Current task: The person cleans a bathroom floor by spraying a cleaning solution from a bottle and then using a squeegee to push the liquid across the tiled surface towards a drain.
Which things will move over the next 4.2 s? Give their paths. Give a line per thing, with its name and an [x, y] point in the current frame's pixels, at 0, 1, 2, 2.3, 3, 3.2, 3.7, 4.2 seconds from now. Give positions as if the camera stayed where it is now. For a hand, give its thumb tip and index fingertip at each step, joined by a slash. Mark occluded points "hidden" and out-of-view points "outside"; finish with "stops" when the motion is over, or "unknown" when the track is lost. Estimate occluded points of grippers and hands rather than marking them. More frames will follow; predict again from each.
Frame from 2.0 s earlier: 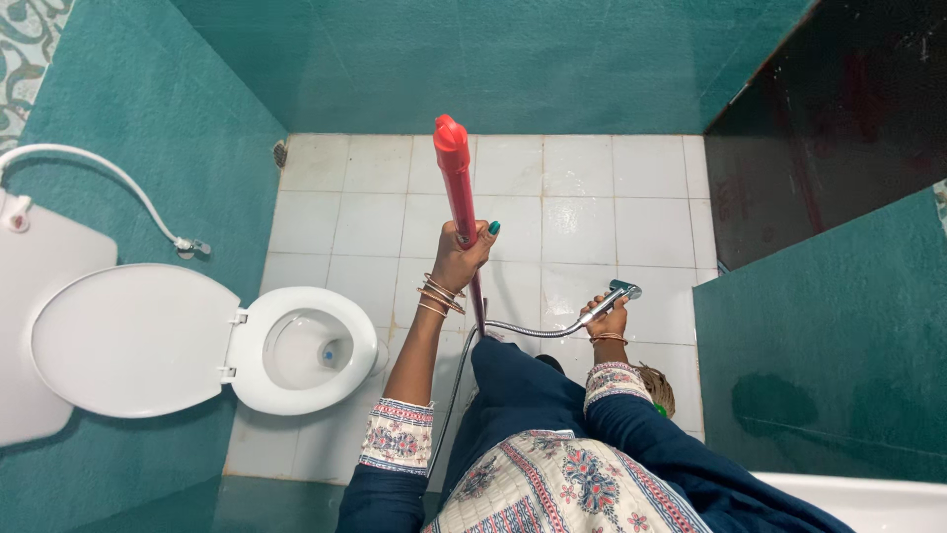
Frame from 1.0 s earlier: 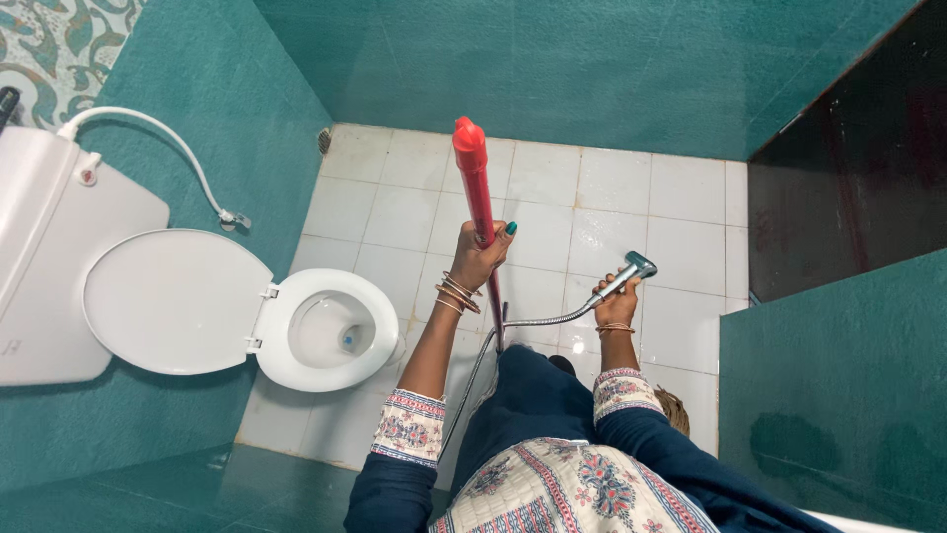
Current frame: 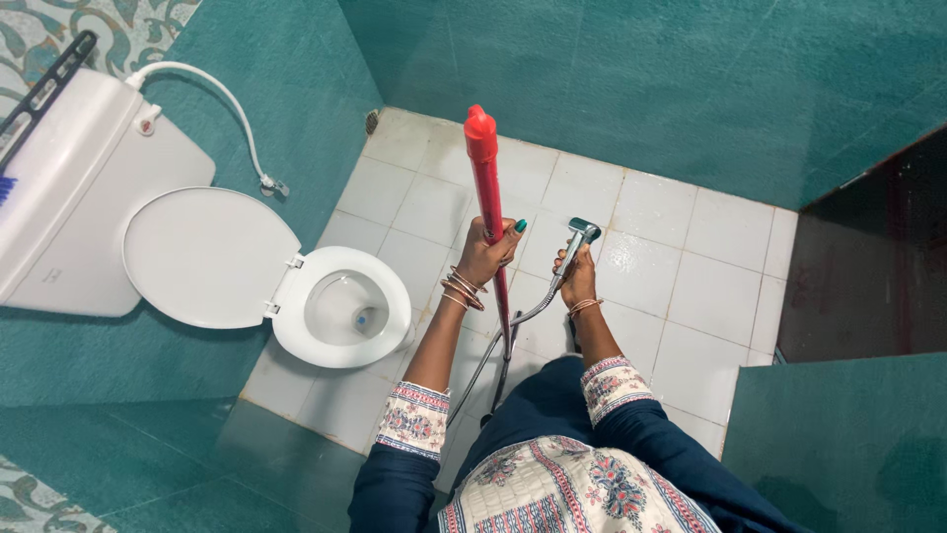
red-handled floor squeegee: [494, 241] [503, 170] [510, 238] [531, 266] [539, 303] [541, 321] [563, 353] [605, 479]
chrome handheld bidet sprayer: [577, 243] [559, 184] [534, 222] [554, 224] [528, 248] [518, 270] [504, 279] [397, 387]
left hand: [523, 226]/[505, 250] [520, 148]/[506, 174] [530, 227]/[517, 242] [555, 247]/[536, 269] [567, 283]/[547, 306] [563, 294]/[549, 322] [570, 326]/[575, 345] [573, 449]/[593, 452]
right hand: [588, 239]/[568, 239] [558, 186]/[548, 187] [536, 235]/[532, 231] [553, 238]/[550, 233] [534, 258]/[527, 254] [528, 279]/[520, 276] [516, 294]/[503, 287] [431, 400]/[395, 398]

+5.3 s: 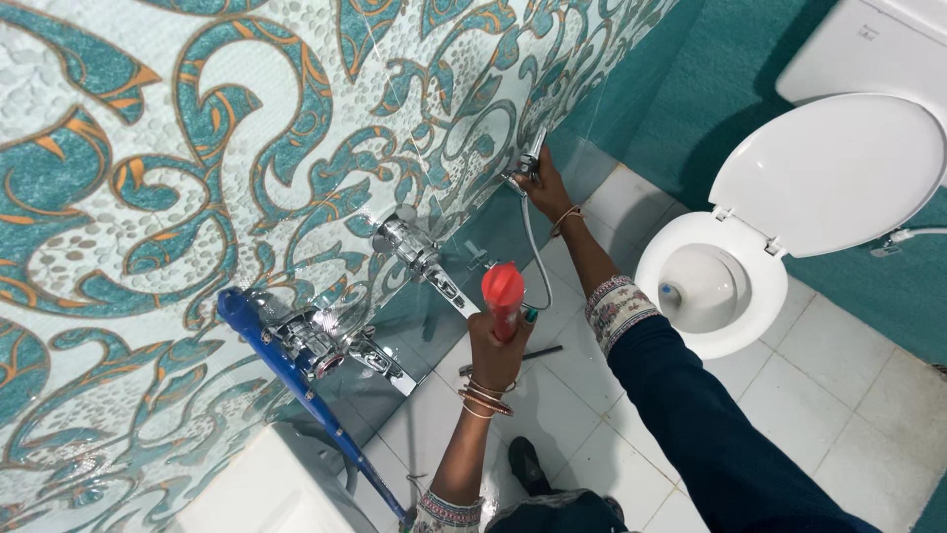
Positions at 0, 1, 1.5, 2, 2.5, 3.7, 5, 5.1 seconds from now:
red-handled floor squeegee: [503, 326] [565, 347] [783, 507] outside [668, 507] outside outside outside
chrome handheld bidet sprayer: [533, 154] [525, 189] stops
left hand: [533, 314]/[517, 326] [573, 306]/[558, 327] [746, 433]/[729, 446] [730, 482]/[706, 488] [653, 448]/[641, 462] [798, 523]/[785, 524] outside/[812, 528] outside
right hand: [515, 176]/[533, 142] [638, 331]/[572, 288] outside outside outside outside outside outside

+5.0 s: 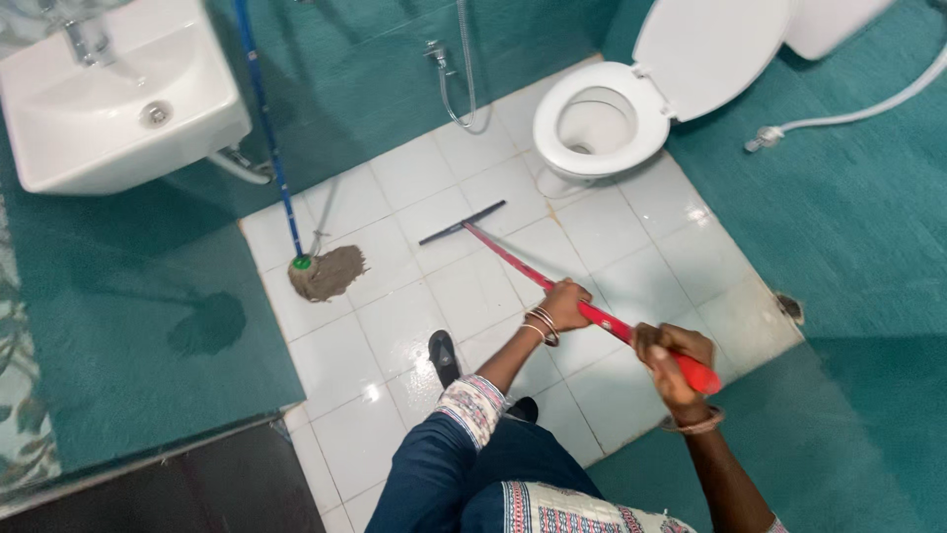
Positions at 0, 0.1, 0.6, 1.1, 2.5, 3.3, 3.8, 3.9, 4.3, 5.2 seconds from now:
red-handled floor squeegee: [570, 301] [588, 305] [545, 226] [529, 205] [688, 374] [708, 468] [683, 367] [666, 392] [618, 517] [523, 474]
left hand: [591, 316]/[588, 302] [609, 324]/[606, 315] [568, 247]/[556, 247] [547, 224]/[547, 224] [697, 382]/[683, 375] [691, 495]/[686, 488] [691, 388]/[668, 374] [677, 422]/[654, 405] outside/[611, 526] [507, 490]/[512, 478]
right hand: [654, 345]/[665, 361] [684, 352]/[693, 372] [606, 285]/[617, 295] [574, 250]/[583, 263] [836, 499]/[825, 517] outside [783, 473]/[767, 492] [767, 523]/outside outside outside

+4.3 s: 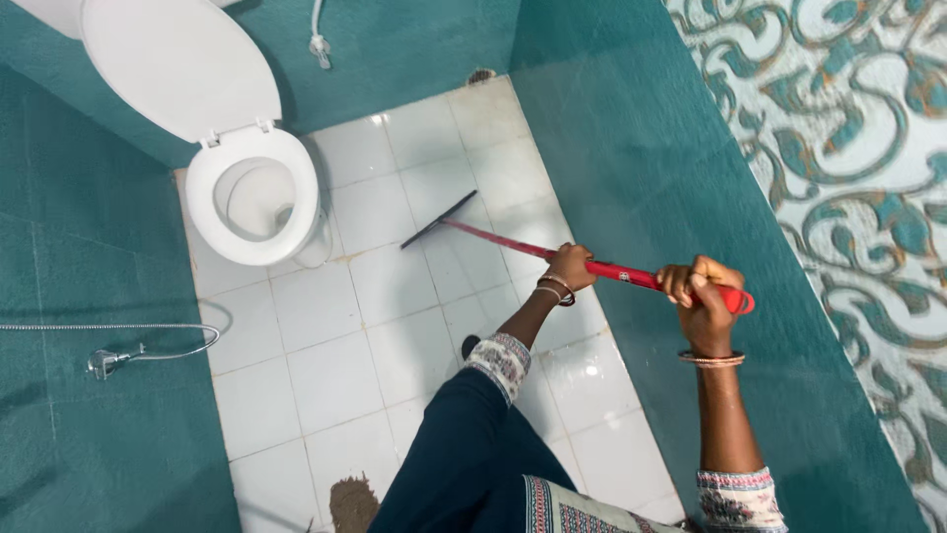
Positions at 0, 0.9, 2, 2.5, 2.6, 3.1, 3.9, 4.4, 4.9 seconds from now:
red-handled floor squeegee: [570, 262] [525, 337] [487, 144] [470, 76] [472, 72] [485, 62] [556, 212] [582, 244] [542, 128]
left hand: [595, 269]/[588, 266] [545, 352]/[536, 346] [507, 182]/[507, 164] [490, 105]/[495, 90] [492, 97]/[497, 82] [510, 90]/[513, 69] [598, 250]/[581, 246] [611, 265]/[595, 267] [566, 149]/[552, 153]
right hand: [694, 275]/[698, 297] [551, 409]/[562, 427] [490, 172]/[499, 184] [473, 84]/[489, 98] [476, 73]/[493, 88] [497, 50]/[510, 66] [594, 249]/[614, 270] [609, 290]/[619, 303] [559, 149]/[572, 160]

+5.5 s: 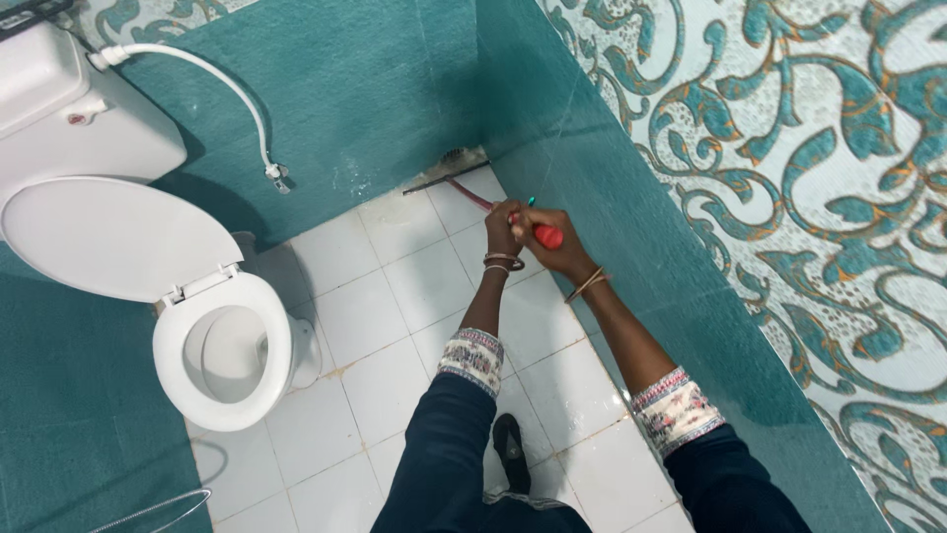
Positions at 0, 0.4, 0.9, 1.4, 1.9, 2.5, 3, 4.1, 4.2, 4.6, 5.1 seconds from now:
red-handled floor squeegee: [491, 209] [474, 170] [476, 169] [536, 282] [600, 486] [531, 304] [499, 224] [473, 182] [476, 192] [558, 424] [546, 428]
left hand: [526, 213]/[519, 211] [504, 167]/[501, 170] [502, 162]/[497, 163] [574, 277]/[564, 280] [641, 471]/[621, 483] [558, 303]/[551, 310] [529, 225]/[518, 236] [505, 177]/[500, 176] [507, 182]/[503, 188] [604, 445]/[595, 438] [586, 433]/[564, 448]
right hand: [514, 226]/[529, 232] [488, 168]/[511, 176] [480, 164]/[505, 176] [575, 318]/[594, 325] outside [559, 350]/[575, 359] [517, 248]/[533, 260] [479, 183]/[503, 191] [481, 198]/[506, 203] [589, 507]/[605, 518] [561, 497]/[570, 499]

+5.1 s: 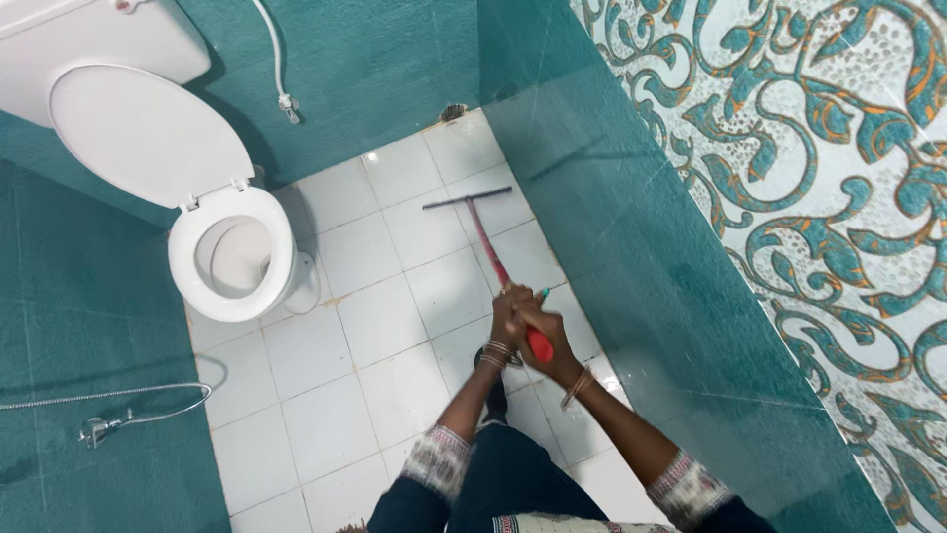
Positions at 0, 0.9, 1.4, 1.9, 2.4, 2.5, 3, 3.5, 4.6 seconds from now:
red-handled floor squeegee: [506, 283] [465, 151] [455, 124] [483, 274] [482, 348] [482, 346] [431, 339] [314, 367] [555, 217]
left hand: [543, 298]/[524, 311] [492, 166]/[485, 170] [481, 135]/[481, 132] [529, 295]/[530, 291] [516, 359]/[508, 362] [512, 353]/[508, 354] [480, 345]/[477, 345] [370, 330]/[358, 346] [579, 206]/[572, 213]
right hand: [512, 325]/[520, 329] [463, 176]/[478, 178] [448, 139]/[463, 142] [491, 314]/[508, 321] [477, 399]/[494, 404] [472, 397]/[490, 400] [450, 360]/[460, 386] [290, 399]/[331, 388] [678, 103]/[677, 147]

